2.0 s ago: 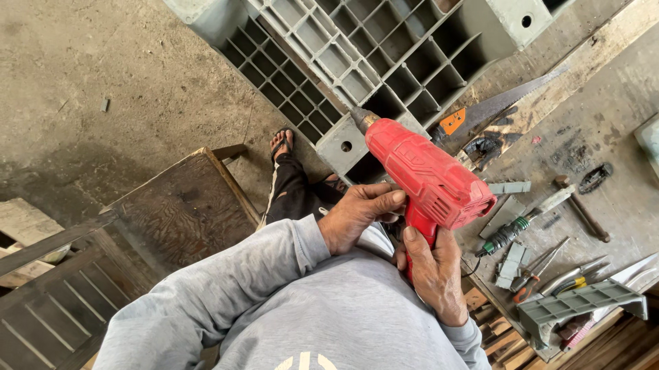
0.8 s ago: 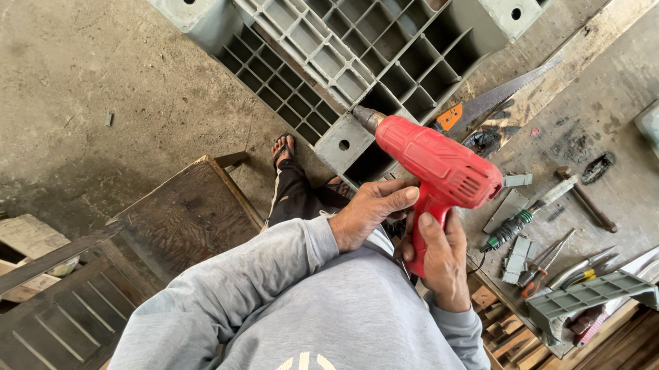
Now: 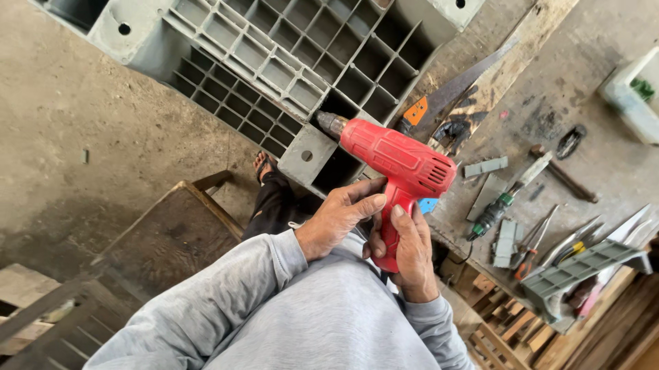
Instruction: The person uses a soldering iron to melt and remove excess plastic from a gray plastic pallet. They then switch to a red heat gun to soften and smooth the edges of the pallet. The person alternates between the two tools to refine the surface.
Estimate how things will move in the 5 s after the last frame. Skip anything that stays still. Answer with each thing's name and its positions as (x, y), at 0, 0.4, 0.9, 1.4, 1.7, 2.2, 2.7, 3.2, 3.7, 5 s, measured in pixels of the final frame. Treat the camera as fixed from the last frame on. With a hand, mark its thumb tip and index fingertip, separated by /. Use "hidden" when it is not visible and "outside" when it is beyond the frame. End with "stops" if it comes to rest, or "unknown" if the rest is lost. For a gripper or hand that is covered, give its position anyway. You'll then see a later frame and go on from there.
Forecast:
red heat gun: (397, 164) (396, 167) (382, 176) (371, 179) (371, 179) (375, 178) (382, 175) (389, 167) (394, 163) (399, 162)
left hand: (378, 197)/(392, 180) (371, 201)/(382, 183) (347, 201)/(362, 189) (332, 192)/(350, 190) (291, 141)/(293, 137) (270, 109)/(280, 59) (271, 102)/(286, 52) (286, 142)/(278, 129) (300, 142)/(296, 132) (375, 177)/(378, 196)
right hand: (400, 209)/(388, 194) (392, 211)/(384, 194) (366, 217)/(362, 198) (348, 218)/(349, 199) (346, 218)/(346, 203) (354, 217)/(349, 203) (361, 215)/(358, 197) (373, 210)/(367, 196) (382, 209)/(374, 198) (391, 206)/(382, 191)

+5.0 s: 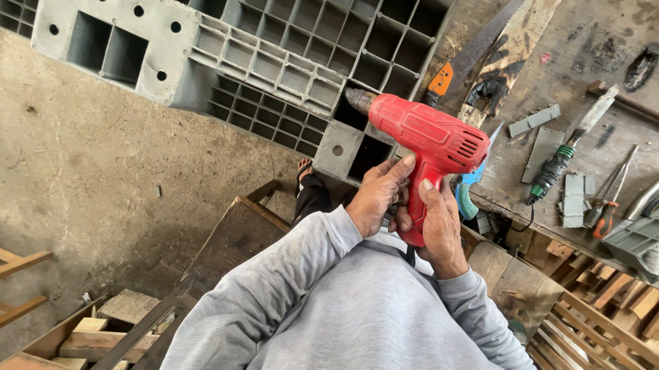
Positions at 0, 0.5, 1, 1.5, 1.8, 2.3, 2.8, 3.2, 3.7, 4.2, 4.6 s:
red heat gun: (428, 136) (430, 132) (434, 128) (437, 123) stops
left hand: (406, 157)/(414, 175) (419, 155)/(430, 159) (430, 155)/(433, 160) (436, 153)/(437, 155) stops
right hand: (428, 182)/(416, 168) (435, 177)/(425, 160) (448, 171)/(431, 164) (457, 164)/(440, 168) (459, 163)/(441, 164) stops

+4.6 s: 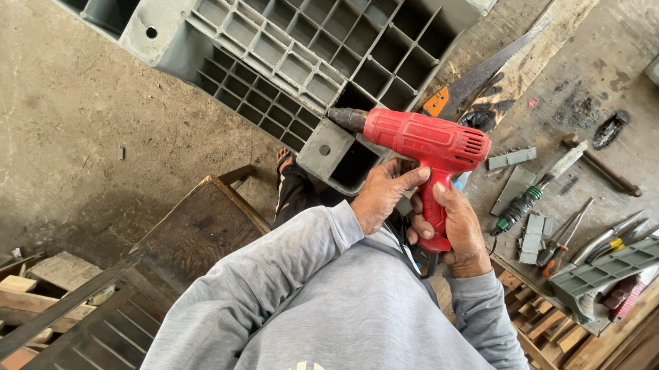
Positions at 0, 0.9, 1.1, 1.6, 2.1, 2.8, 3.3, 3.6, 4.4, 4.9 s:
red heat gun: (427, 141) (427, 141) (427, 141) (427, 140) (428, 140) (421, 154) (399, 163) (392, 166) (390, 177) (388, 177)
left hand: (424, 169)/(423, 170) (423, 169)/(423, 170) (423, 169)/(423, 170) (424, 169)/(422, 169) (425, 168)/(422, 170) (409, 180)/(408, 181) (339, 162)/(343, 159) (280, 85)/(304, 35) (291, 69)/(305, 28) (328, 32)/(295, 57)
right hand: (441, 186)/(423, 180) (442, 185)/(423, 185) (442, 185)/(422, 184) (442, 185)/(423, 181) (442, 185)/(424, 178) (424, 196)/(408, 188) (382, 208)/(376, 195) (374, 208)/(369, 195) (372, 218)/(365, 204) (367, 215)/(361, 203)

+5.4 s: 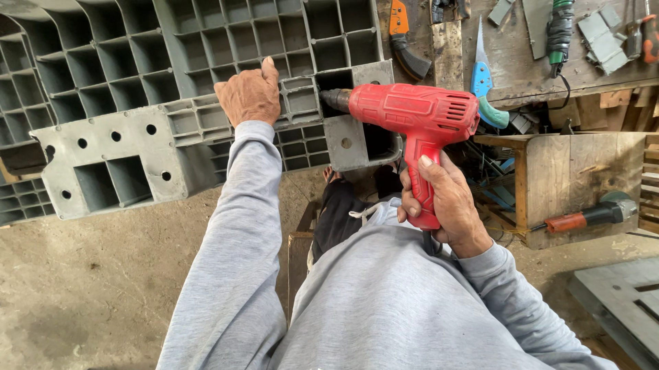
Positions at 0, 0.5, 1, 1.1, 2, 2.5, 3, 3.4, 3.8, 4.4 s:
red heat gun: (415, 114) (412, 113) (412, 106) (412, 104) (413, 98) stops
right hand: (426, 159)/(413, 150) (424, 156)/(409, 148) (423, 149)/(408, 147) stops

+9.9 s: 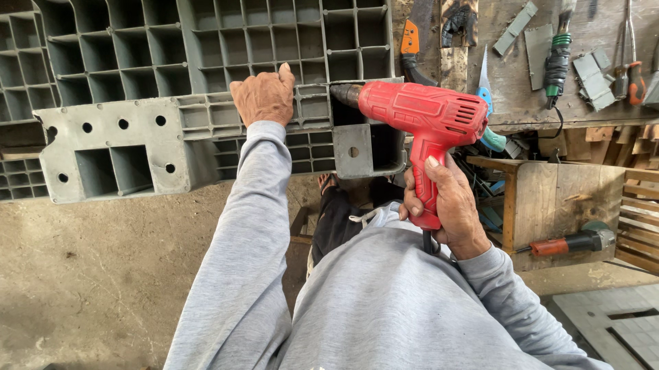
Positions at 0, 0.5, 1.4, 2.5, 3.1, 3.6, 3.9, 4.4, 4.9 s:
red heat gun: (424, 113) (424, 113) (424, 113) (430, 111) (433, 87) (437, 74) (434, 68) (429, 63) (427, 60)
left hand: (286, 63)/(280, 101) (287, 64)/(281, 101) (286, 64)/(280, 101) (285, 63)/(279, 101) (284, 63)/(276, 99) (284, 65)/(277, 100) (277, 66)/(272, 87) (325, 150)/(323, 149) (322, 155)/(331, 149)
right hand: (433, 159)/(417, 155) (433, 160)/(416, 155) (433, 159)/(416, 157) (445, 153)/(426, 148) (461, 122)/(443, 124) (475, 93)/(458, 120) (478, 84)/(460, 105) (480, 76)/(454, 91) (473, 65)/(477, 101)

